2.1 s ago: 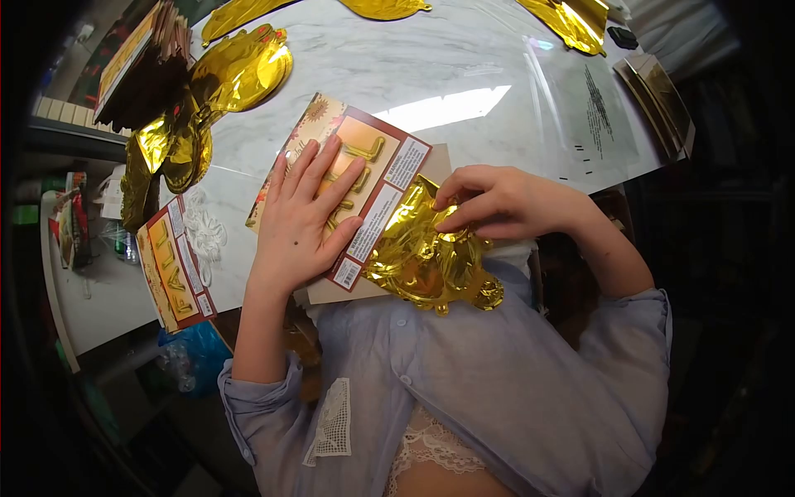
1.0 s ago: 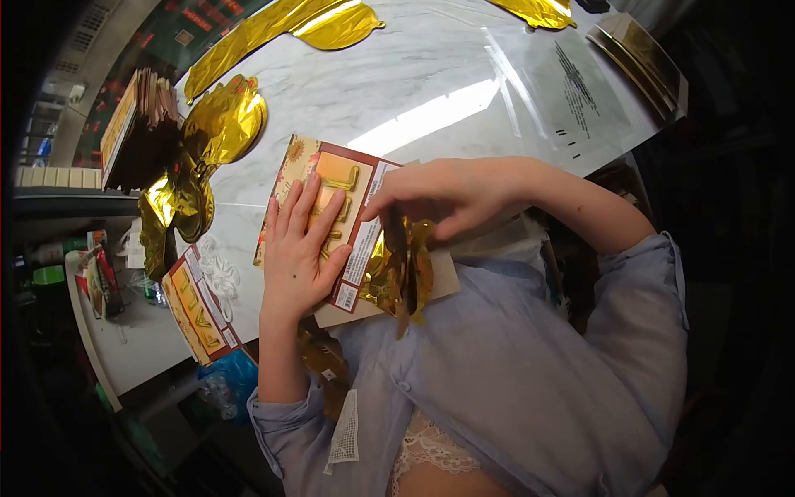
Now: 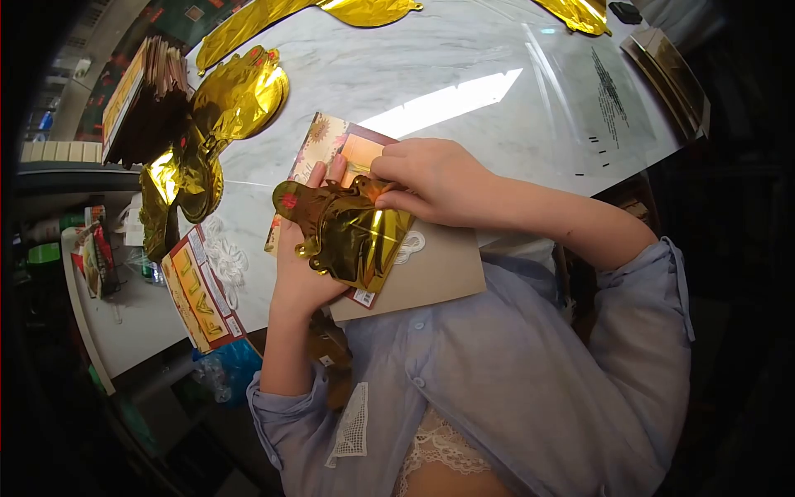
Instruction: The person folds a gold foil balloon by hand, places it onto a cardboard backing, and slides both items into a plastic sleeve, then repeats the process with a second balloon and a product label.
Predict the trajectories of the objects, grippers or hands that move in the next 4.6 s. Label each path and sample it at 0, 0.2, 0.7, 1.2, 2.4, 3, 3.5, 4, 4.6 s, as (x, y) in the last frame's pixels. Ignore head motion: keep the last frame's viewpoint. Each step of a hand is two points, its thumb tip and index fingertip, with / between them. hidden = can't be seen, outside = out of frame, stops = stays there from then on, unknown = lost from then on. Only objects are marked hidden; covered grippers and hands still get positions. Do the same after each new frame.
gold foil balloon: (354, 234) (353, 233) (360, 233) (347, 230) (341, 235) (347, 234) (333, 241) (335, 235) (343, 228)
printed FALL label card: (338, 174) (335, 173) (335, 173) (335, 173) (339, 195) (312, 270) (196, 429) (195, 293) (200, 288)
left hand: (378, 236)/(366, 174) (360, 229)/(321, 159) (359, 253)/(332, 168) (362, 250)/(296, 151) (369, 310)/(359, 283) (342, 343)/(345, 333) (232, 494)/(216, 494) (229, 357)/(208, 342) (359, 288)/(366, 267)
right hand: (383, 209)/(381, 181) (381, 209)/(384, 183) (386, 201)/(373, 170) (387, 239)/(348, 181) (377, 265)/(333, 250) (377, 266)/(333, 256) (376, 270)/(336, 251) (379, 276)/(337, 249) (397, 231)/(327, 173)

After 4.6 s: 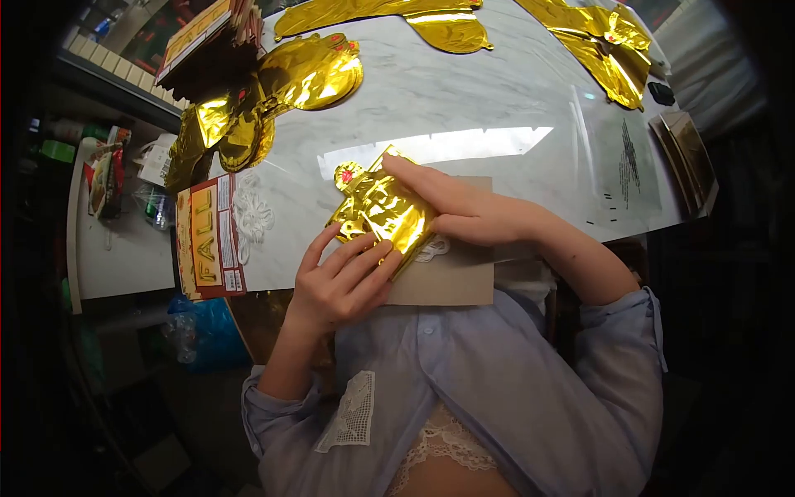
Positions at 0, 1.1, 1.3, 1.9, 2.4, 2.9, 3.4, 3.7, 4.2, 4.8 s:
gold foil balloon: (385, 211) (420, 238) (489, 234) (460, 203) (439, 202) (427, 199) (415, 205) stops
brown cardboard backing: (435, 255) (435, 255) (402, 239) (393, 201) (418, 189) (416, 190) (416, 198) stops
left hand: (381, 272)/(394, 253) (334, 179)/(341, 173) (373, 221)/(375, 193) (365, 198)/(363, 157) (418, 225)/(396, 167) (416, 231)/(395, 168) (327, 197)/(306, 149) (376, 206)/(363, 174) (375, 199)/(355, 161) (373, 207)/(366, 179)
right hand: (433, 227)/(386, 160) (453, 199)/(426, 181) (542, 203)/(524, 191) (497, 163)/(477, 163) (465, 188)/(473, 168) (439, 204)/(438, 148) (440, 202)/(435, 146) (441, 201)/(437, 146) (436, 215)/(417, 168) (441, 219)/(389, 196)

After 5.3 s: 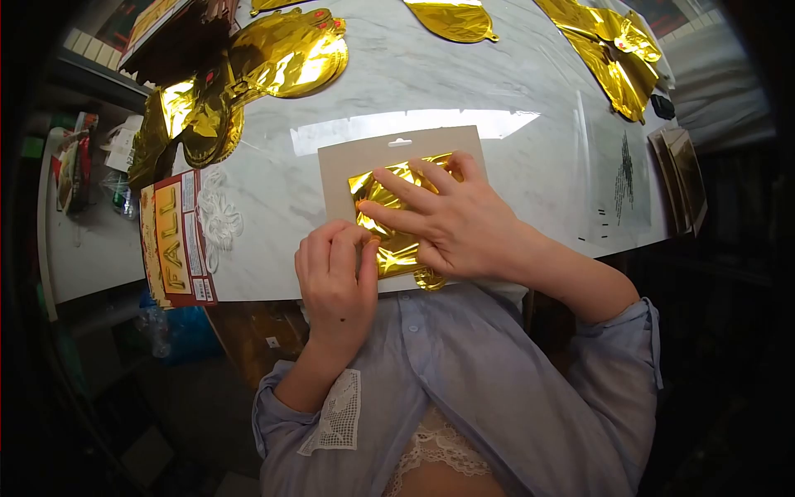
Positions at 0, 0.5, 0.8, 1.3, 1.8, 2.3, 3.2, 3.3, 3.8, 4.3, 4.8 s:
gold foil balloon: (400, 220) (399, 221) (399, 221) (419, 222) (427, 215) (428, 216) (427, 214) (426, 216) (425, 211) (432, 215) (418, 213)
left hand: (371, 246)/(364, 231) (378, 254)/(373, 237) (386, 256)/(378, 238) (394, 248)/(412, 186) (394, 246)/(420, 197) (390, 246)/(420, 196) (392, 244)/(418, 195) (391, 243)/(417, 196) (389, 247)/(418, 194) (404, 260)/(422, 197) (405, 261)/(422, 197)
right hand: (426, 235)/(367, 204) (416, 239)/(360, 197) (406, 227)/(358, 187) (431, 207)/(406, 145) (473, 270)/(468, 240) (479, 271)/(471, 265) (444, 284)/(431, 266) (443, 283)/(434, 269) (435, 245)/(441, 225) (517, 206)/(515, 181) (423, 235)/(429, 164)

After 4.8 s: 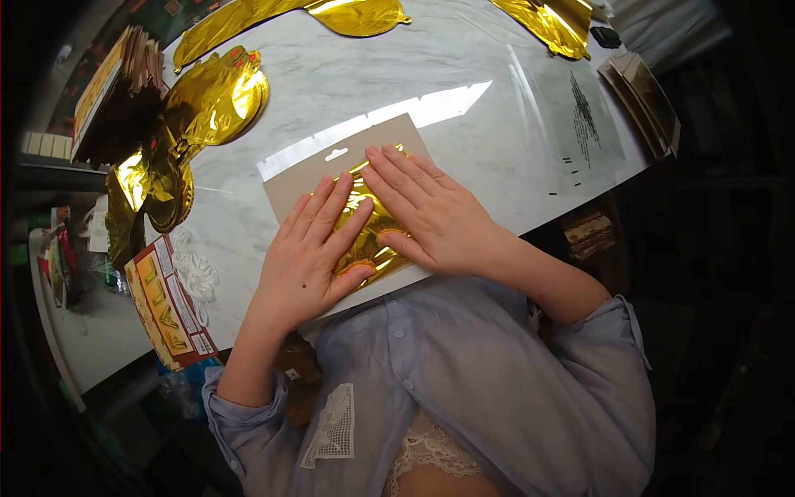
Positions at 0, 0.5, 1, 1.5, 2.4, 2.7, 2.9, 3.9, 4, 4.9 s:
gold foil balloon: (370, 217) (374, 219) (375, 212) (379, 206) (376, 251) (372, 261) (363, 263) (393, 322) (397, 326) (401, 307)
brown cardboard backing: (355, 205) (363, 205) (362, 197) (361, 198) (356, 240) (354, 248) (348, 250) (386, 298) (390, 300) (394, 284)
clear plastic sleeve with warning text: (569, 118) (569, 118) (569, 118) (569, 118) (567, 117) (562, 116) (560, 123) (407, 149) (401, 151) (407, 161)
left hand: (373, 267)/(370, 200) (367, 263)/(338, 186) (408, 239)/(347, 174) (412, 251)/(363, 178) (372, 296)/(351, 216) (368, 302)/(350, 227) (369, 294)/(348, 229) (381, 330)/(400, 281) (381, 337)/(403, 289) (383, 326)/(418, 281)
right hand: (382, 237)/(366, 167) (382, 239)/(370, 167) (395, 232)/(374, 166) (425, 240)/(416, 186) (557, 137)/(566, 121) (568, 136)/(566, 126) (537, 162)/(537, 147) (429, 243)/(417, 225) (419, 227)/(407, 205) (408, 209)/(391, 200)

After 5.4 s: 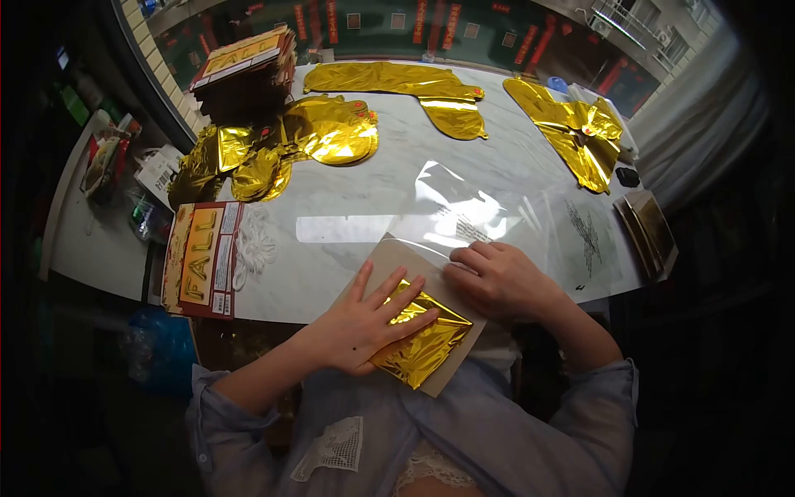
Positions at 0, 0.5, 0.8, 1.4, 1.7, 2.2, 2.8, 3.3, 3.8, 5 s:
gold foil balloon: (416, 333) (415, 335) (419, 338) (423, 343) (425, 341) (431, 333) (424, 324) (444, 289) (446, 288) (437, 293)
brown cardboard backing: (414, 316) (414, 316) (416, 320) (423, 326) (426, 325) (431, 310) (434, 303) (450, 279) (443, 272) (434, 276)
clear plastic sleeve with warning text: (462, 226) (456, 237) (456, 246) (453, 262) (455, 263) (451, 265) (453, 268) (454, 270) (447, 269) (438, 273)
left hand: (389, 352)/(437, 314) (389, 355)/(436, 312) (392, 358)/(440, 314) (390, 364)/(446, 319) (393, 363)/(447, 321) (412, 348)/(458, 305) (392, 360)/(411, 349) (417, 339)/(434, 323) (413, 327)/(432, 312) (409, 330)/(419, 325)
right hand: (465, 290)/(451, 273) (482, 301)/(484, 296) (472, 302)/(468, 289) (456, 319)/(442, 302) (456, 294)/(439, 268) (437, 315)/(411, 277) unknown

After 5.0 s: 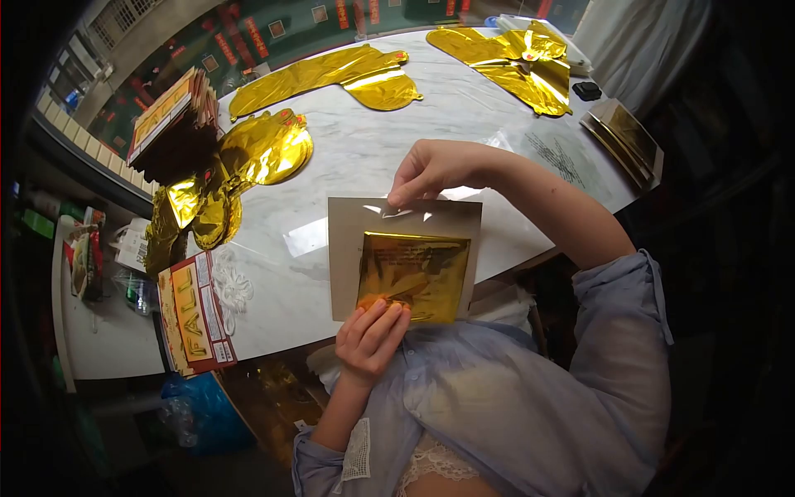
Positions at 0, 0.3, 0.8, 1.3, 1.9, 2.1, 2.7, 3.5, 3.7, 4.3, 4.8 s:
gold foil balloon: (412, 276) (414, 275) (406, 271) (402, 263) (398, 260) (398, 255) (390, 254) (393, 252) stops
brown cardboard backing: (404, 260) (404, 260) (399, 257) (394, 251) (390, 250) (391, 246) (378, 253) stops
clear plastic sleeve with warning text: (404, 257) (404, 256) (399, 257) (394, 252) (390, 254) (391, 249) (381, 254) stops
left hand: (399, 320)/(407, 313) (399, 319)/(408, 312) (396, 318)/(406, 306) (412, 326)/(419, 314) (402, 327)/(415, 311) (401, 327)/(415, 311) (386, 302)/(392, 263) (399, 286)/(390, 232) stops
right hand: (393, 208)/(395, 209) (410, 195)/(403, 198) (405, 205)/(406, 195) (442, 316)/(441, 294) (431, 303)/(430, 281) (432, 297)/(429, 273) (442, 271)/(432, 249) (480, 248)/(476, 243) (489, 254)/(488, 248) (463, 266)/(466, 251) (476, 257)/(481, 248)

